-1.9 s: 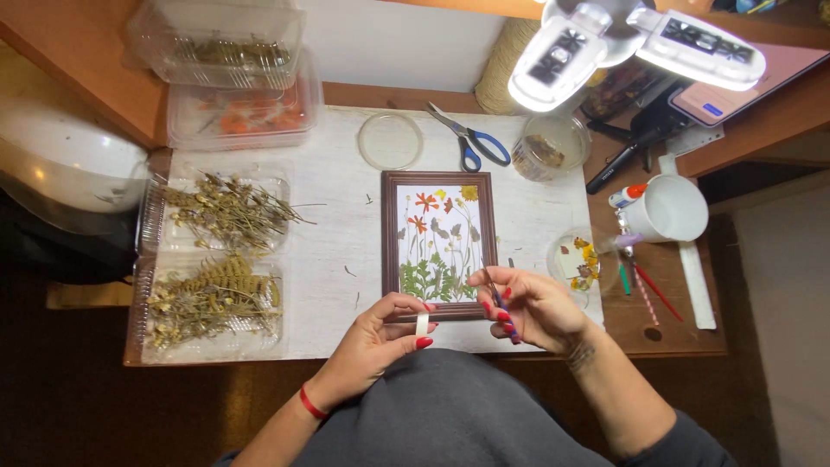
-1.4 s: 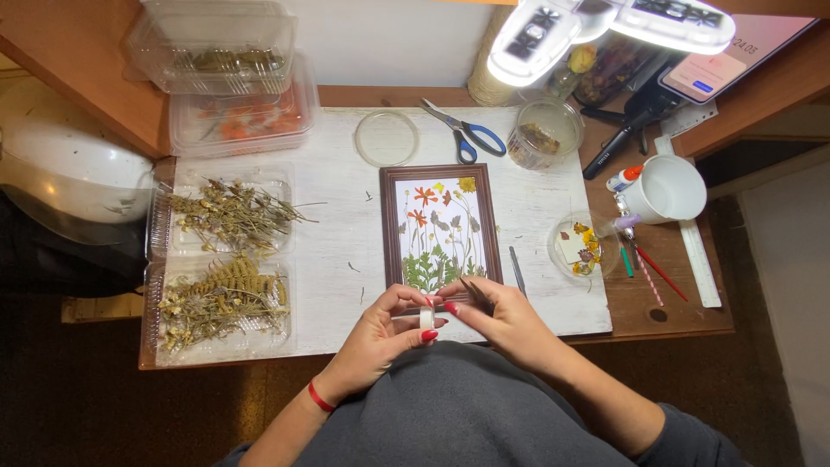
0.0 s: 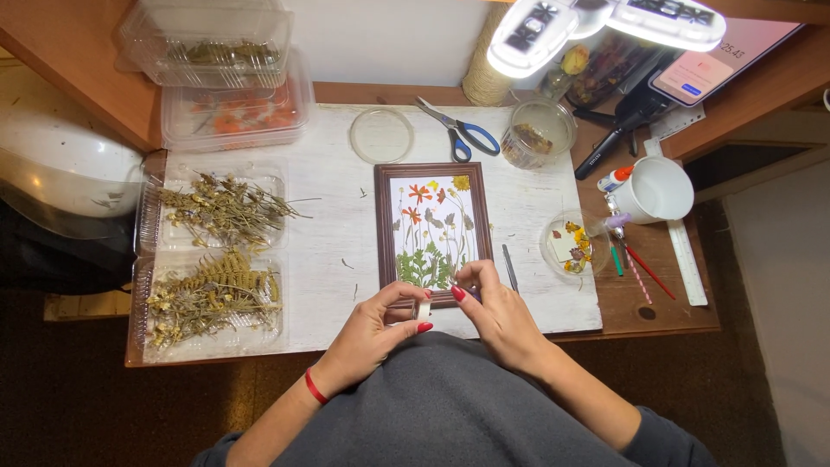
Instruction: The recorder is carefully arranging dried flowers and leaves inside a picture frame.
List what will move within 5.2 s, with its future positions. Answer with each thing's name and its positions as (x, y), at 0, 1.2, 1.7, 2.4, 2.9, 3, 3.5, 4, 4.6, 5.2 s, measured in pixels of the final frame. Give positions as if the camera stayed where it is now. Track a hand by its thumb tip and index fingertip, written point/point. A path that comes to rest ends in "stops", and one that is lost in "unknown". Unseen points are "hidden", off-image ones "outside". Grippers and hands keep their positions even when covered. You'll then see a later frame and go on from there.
small roll of white tape: (423, 311) (430, 321) (428, 318) (373, 276) hidden hidden hidden (325, 268) stops
purple thread snips: (469, 293) (460, 313) (454, 311) (488, 251) (503, 182) (503, 182) (503, 182) (511, 194) stops
left hand: (424, 327)/(431, 303) (431, 334)/(439, 311) (430, 330)/(437, 306) (386, 291)/(391, 261) (344, 274)/(341, 253) (344, 274)/(339, 252) (352, 257)/(366, 243) (375, 262)/(392, 249) (389, 276)/(407, 265) (389, 280)/(405, 270)
right hand: (457, 297)/(465, 278) (445, 318)/(452, 306) (442, 313)/(448, 304) (475, 255)/(481, 245) (514, 201)/(515, 182) (515, 201)/(517, 182) (511, 198)/(516, 181) (452, 224)/(452, 209) (413, 279)/(414, 254) (411, 284)/(408, 258)

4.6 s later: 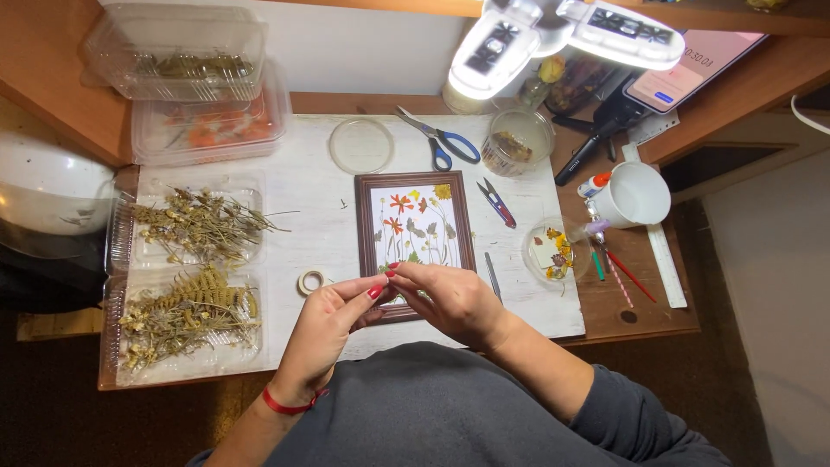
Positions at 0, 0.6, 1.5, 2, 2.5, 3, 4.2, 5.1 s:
right hand: (396, 293)/(397, 269) (394, 299)/(391, 273) (397, 304)/(395, 281) (403, 299)/(406, 251) (412, 276)/(407, 253) (412, 277)/(399, 255) stops

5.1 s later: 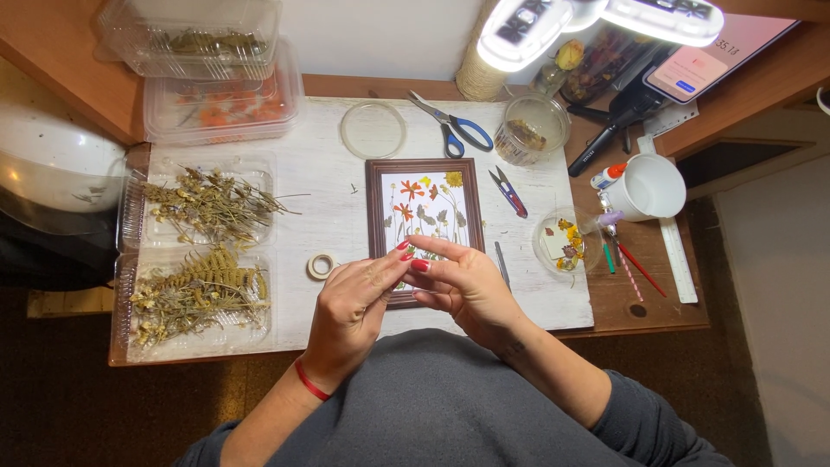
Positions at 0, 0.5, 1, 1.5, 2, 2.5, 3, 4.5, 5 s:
left hand: (391, 286)/(410, 260) (392, 285)/(409, 258) (396, 280)/(408, 255) (395, 283)/(408, 261) (395, 293)/(416, 266) (391, 300)/(418, 269) stops
right hand: (424, 262)/(409, 240) (424, 261)/(408, 239) (426, 261)/(420, 232) (465, 249)/(462, 236) (428, 278)/(426, 258) (425, 274)/(425, 259) (426, 275)/(425, 263) stops

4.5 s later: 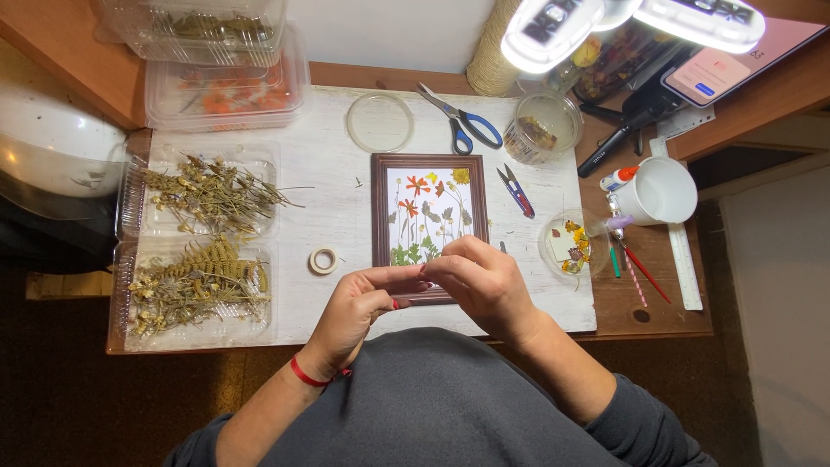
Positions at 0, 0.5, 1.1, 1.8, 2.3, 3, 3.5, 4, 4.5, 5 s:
dark curved tweezers: (503, 246) (503, 246) (503, 246) (503, 246) (517, 267) (541, 243) (528, 242) (530, 242) (528, 241) (570, 202)
left hand: (392, 300)/(424, 269) (392, 299)/(424, 269) (387, 299)/(420, 268) (408, 279)/(431, 275) (411, 282)/(429, 275) (403, 259)/(435, 239) (405, 260)/(448, 241) (409, 264)/(449, 247) (408, 263)/(440, 235) (421, 246)/(421, 240)
right hand: (431, 274)/(430, 266) (429, 274)/(430, 266) (498, 263)/(499, 259) (524, 280)/(535, 283) (517, 286)/(526, 288) (500, 249)/(491, 242) (484, 243)/(476, 237) (482, 244)/(476, 241) (481, 244)/(476, 244) (547, 214)/(546, 213)

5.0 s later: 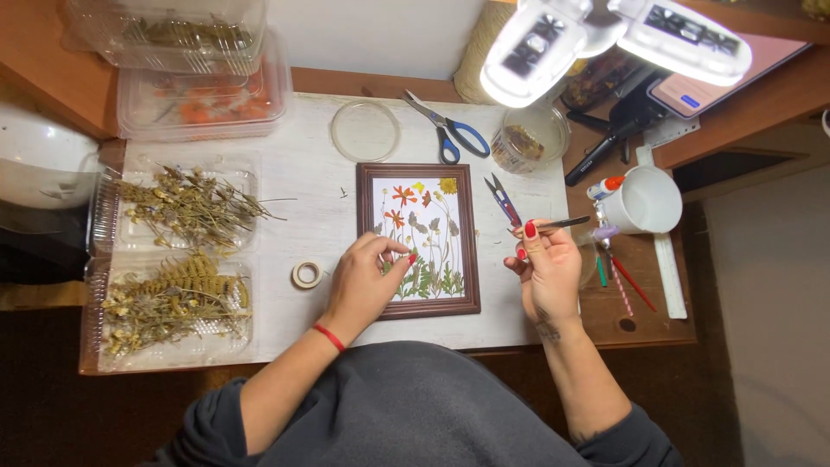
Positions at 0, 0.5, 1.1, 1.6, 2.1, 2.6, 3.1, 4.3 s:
dark curved tweezers: (551, 226) (521, 192) (503, 183) (502, 183) (486, 164) (464, 150) (456, 149) (443, 150)
left hand: (406, 261)/(405, 254) (440, 212)/(425, 193) (445, 207)/(425, 182) (442, 206)/(426, 187) (441, 207)/(427, 192) (441, 207)/(428, 194) (439, 207)/(425, 194) (440, 205)/(432, 197)
right hand: (531, 229)/(530, 228) (510, 206)/(509, 206) (498, 203)/(496, 203) (498, 203)/(495, 202) (481, 186)/(480, 185) (461, 173)/(462, 172) (456, 175)/(457, 172) (448, 176)/(449, 176)

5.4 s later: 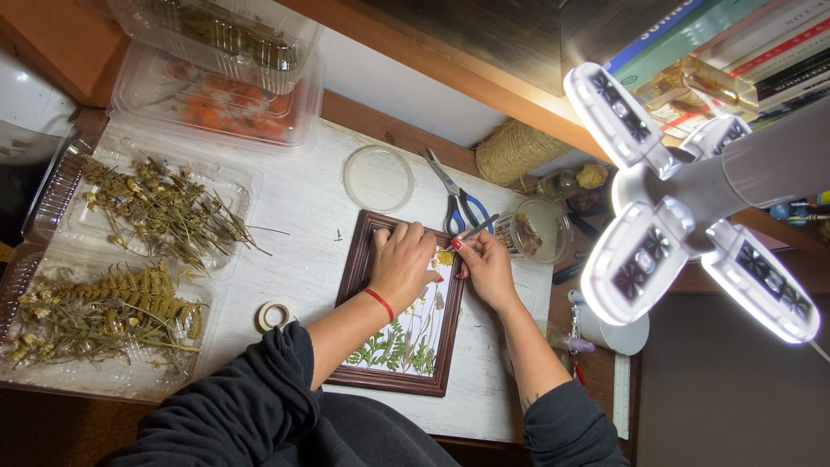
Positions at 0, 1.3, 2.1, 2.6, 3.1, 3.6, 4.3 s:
dark curved tweezers: (473, 231) (467, 231) (460, 232) (458, 239) (461, 247) (457, 258) (459, 259)
right hand: (457, 243)/(457, 243) (454, 246)/(453, 245) (450, 251)/(448, 246) (447, 256)/(448, 252) (448, 260)/(450, 254) stops

